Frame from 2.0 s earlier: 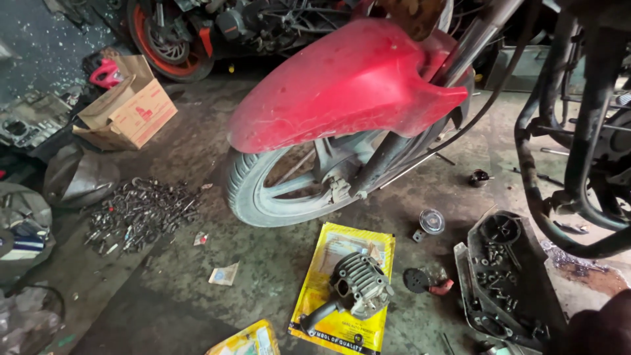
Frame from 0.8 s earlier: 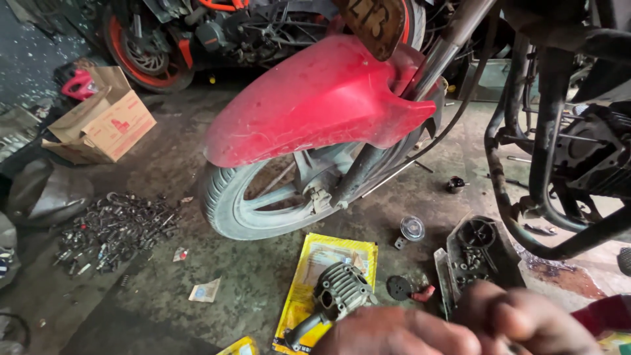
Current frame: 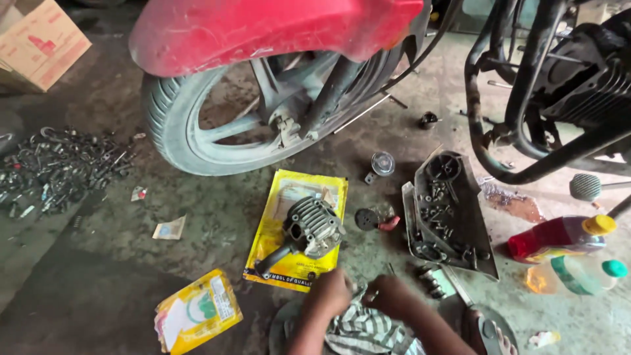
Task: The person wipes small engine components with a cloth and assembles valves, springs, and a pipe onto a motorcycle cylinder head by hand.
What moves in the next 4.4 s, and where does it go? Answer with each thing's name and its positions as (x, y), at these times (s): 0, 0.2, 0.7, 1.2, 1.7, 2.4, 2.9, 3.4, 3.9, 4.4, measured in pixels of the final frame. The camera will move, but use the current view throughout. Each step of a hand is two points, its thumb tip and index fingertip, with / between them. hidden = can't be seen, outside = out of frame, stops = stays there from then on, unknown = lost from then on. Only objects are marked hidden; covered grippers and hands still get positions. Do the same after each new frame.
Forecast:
grey and white striped cloth: (367, 330) (362, 314) (363, 331) (361, 310) stops
coiled valve spring with retainer: hidden hidden hidden hidden hidden hidden (324, 277) (363, 194) (401, 194) (385, 199)
left hand: (351, 284)/(346, 282) (343, 314)/(339, 306) (341, 318)/(342, 314) (345, 294)/(345, 283) (311, 273)/(303, 272) (320, 278)/(314, 283) (336, 276)/(319, 278) (370, 208)/(352, 177) (422, 220)/(398, 171) (404, 216)/(389, 185)
right hand: (365, 304)/(367, 300) (367, 319)/(367, 314) (371, 297)/(368, 291) (355, 302)/(353, 299) (362, 295)/(362, 294) (359, 288)/(358, 289) (358, 272)/(356, 271) (401, 199)/(393, 195) (434, 211)/(437, 198) (427, 222)/(419, 203)

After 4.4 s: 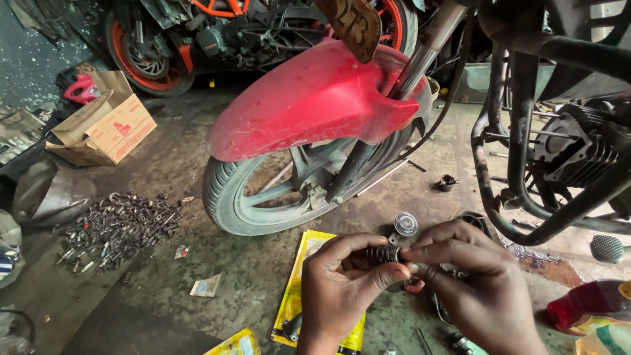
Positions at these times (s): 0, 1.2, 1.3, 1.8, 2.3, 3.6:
coiled valve spring with retainer: (385, 254) (410, 267) (410, 266) (402, 261) (395, 259) (406, 253)
left hand: (399, 268)/(388, 243) (421, 298)/(405, 246) (420, 297)/(404, 246) (413, 283)/(402, 242) (403, 275)/(394, 243) (332, 253)/(339, 237)
right hand: (421, 274)/(412, 259) (449, 262)/(452, 204) (447, 264)/(453, 207) (447, 258)/(475, 197) (435, 280)/(460, 213) (405, 261)/(411, 246)

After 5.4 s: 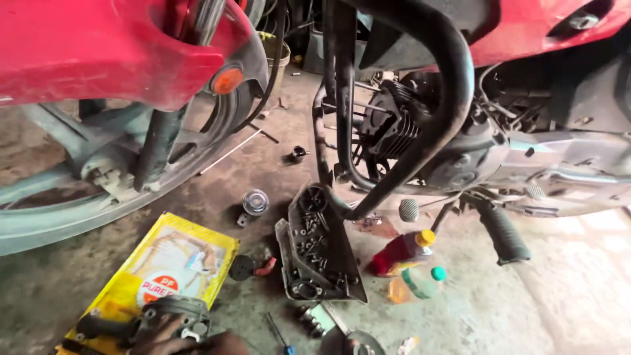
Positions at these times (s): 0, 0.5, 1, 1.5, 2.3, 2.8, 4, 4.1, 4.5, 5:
finned metal cylinder head: (174, 321) (68, 350) (109, 318) (97, 318) (99, 347) outside stops
metal valve spring compressor tool: hidden hidden hidden hidden hidden outside (245, 341) (238, 325) (243, 268) (266, 261)
left hand: (198, 352)/(200, 335) (182, 354)/(173, 319) (182, 351)/(173, 316) (180, 353)/(170, 316) (180, 340)/(171, 314) outside/(215, 349) (48, 270)/(62, 263) (61, 273)/(78, 262) (89, 285)/(123, 272) (107, 296)/(102, 250)
right hand: (215, 353)/(212, 354) (206, 345)/(202, 343) (198, 343)/(199, 344) (194, 342)/(198, 346) outside/(239, 340) (235, 330)/(227, 334) (239, 315)/(239, 316) (225, 295)/(221, 290) (205, 282)/(212, 272) (262, 231)/(244, 233)

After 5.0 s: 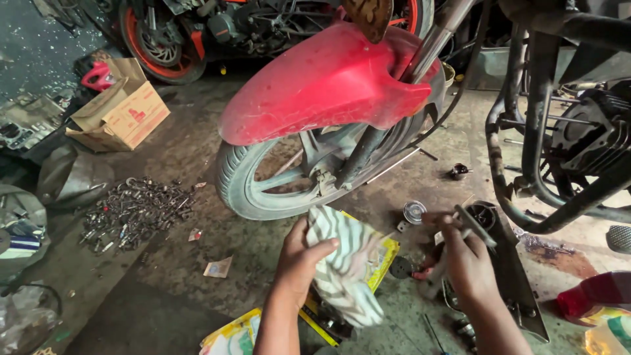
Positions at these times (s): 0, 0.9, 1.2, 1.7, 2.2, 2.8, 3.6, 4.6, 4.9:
finned metal cylinder head: (338, 320) (338, 320) (338, 320) (338, 320) (338, 320) (338, 320) (338, 301) (336, 300) (351, 316)
grey and white striped cloth: (344, 262) (365, 273) (423, 261) (356, 277) (333, 296) (383, 256) (374, 291) (370, 321) (385, 344)
metal valve spring compressor tool: (457, 242) hidden hidden hidden hidden hidden (364, 288) (370, 296) (388, 317)
left hand: (335, 243)/(329, 214) (465, 332)/(463, 324) (417, 293)/(414, 270) (328, 216)/(318, 194) (286, 222)/(282, 203) (365, 249)/(371, 230) (342, 333)/(344, 338) (318, 331)/(326, 324) (330, 331)/(345, 321)
right hand: (446, 221)/(425, 222) (400, 260)/(376, 247) (399, 264)/(377, 251) (362, 312)/(346, 295) outside/(323, 271) (385, 273)/(371, 229) (359, 309)/(354, 283) (355, 303)/(360, 285) (371, 320)/(381, 302)

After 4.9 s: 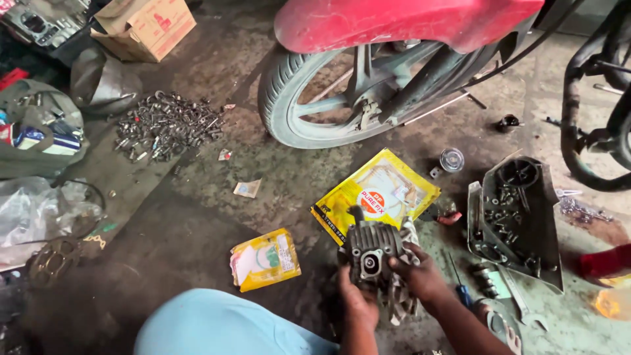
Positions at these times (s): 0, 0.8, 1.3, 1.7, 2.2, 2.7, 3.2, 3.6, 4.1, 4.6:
finned metal cylinder head: (373, 252) (387, 258) (385, 255) (394, 254) (397, 252) (397, 254) (396, 255) (391, 259) (383, 267) (382, 270)
grey and white striped cloth: (402, 281) (420, 332) (493, 292) (478, 297) (463, 303) (470, 302) (469, 308) (454, 324) hidden hidden
metal valve spring compressor tool: (408, 257) (415, 285) (453, 252) (419, 269) (415, 264) (414, 264) (411, 264) (397, 275) (382, 293) (370, 292)
left hand: (345, 265)/(360, 258) (360, 239)/(359, 239) (362, 233)/(360, 230) (373, 231)/(365, 230) (377, 231)/(365, 231) (377, 233)/(366, 229) (374, 233)/(365, 229) (364, 243)/(360, 238) (353, 253)/(354, 247) (352, 258)/(353, 251)
right hand: (389, 259)/(400, 245) (400, 285)/(411, 277) (453, 270)/(443, 230) (426, 288)/(415, 247) (417, 277)/(412, 239) (414, 277)/(411, 246) (410, 278)/(414, 251) (400, 287)/(398, 261) (388, 316)/(384, 282) (378, 309)/(383, 293)

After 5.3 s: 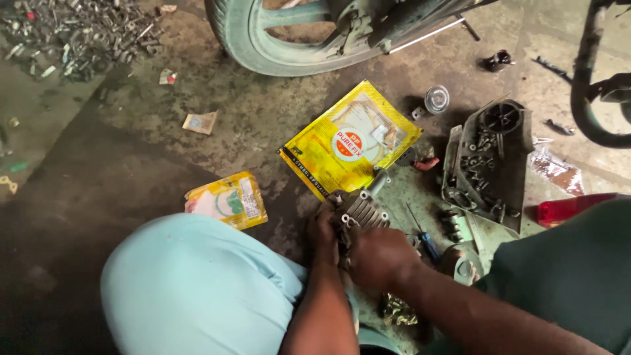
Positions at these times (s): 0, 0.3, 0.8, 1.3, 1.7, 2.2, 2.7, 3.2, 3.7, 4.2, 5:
finned metal cylinder head: (358, 219) (361, 215) (364, 219) (384, 216) (387, 212) (374, 219) (365, 222) (360, 221) (373, 219) (367, 218) (366, 225)
metal valve spring compressor tool: (349, 247) (353, 243) (391, 286) (395, 247) (405, 242) (380, 247) (360, 247) (357, 247) (381, 274) (373, 252) (359, 257)
left hand: (328, 207)/(335, 199) (329, 204)/(332, 196) (333, 202)/(330, 198) (346, 194)/(346, 196) (351, 197)/(341, 196) (340, 203)/(339, 195) (331, 209)/(332, 203) (328, 208)/(334, 200) (337, 203)/(336, 202) (332, 208)/(324, 203) (339, 216)/(332, 203)
right hand: (359, 263)/(362, 245) (366, 255)/(366, 235) (404, 308)/(390, 268) (396, 269)/(391, 225) (395, 252)/(412, 229) (373, 255)/(386, 227) (365, 258)/(366, 233) (359, 263)/(364, 226) (389, 299)/(391, 260) (371, 267)/(377, 236) (369, 279)/(367, 254)

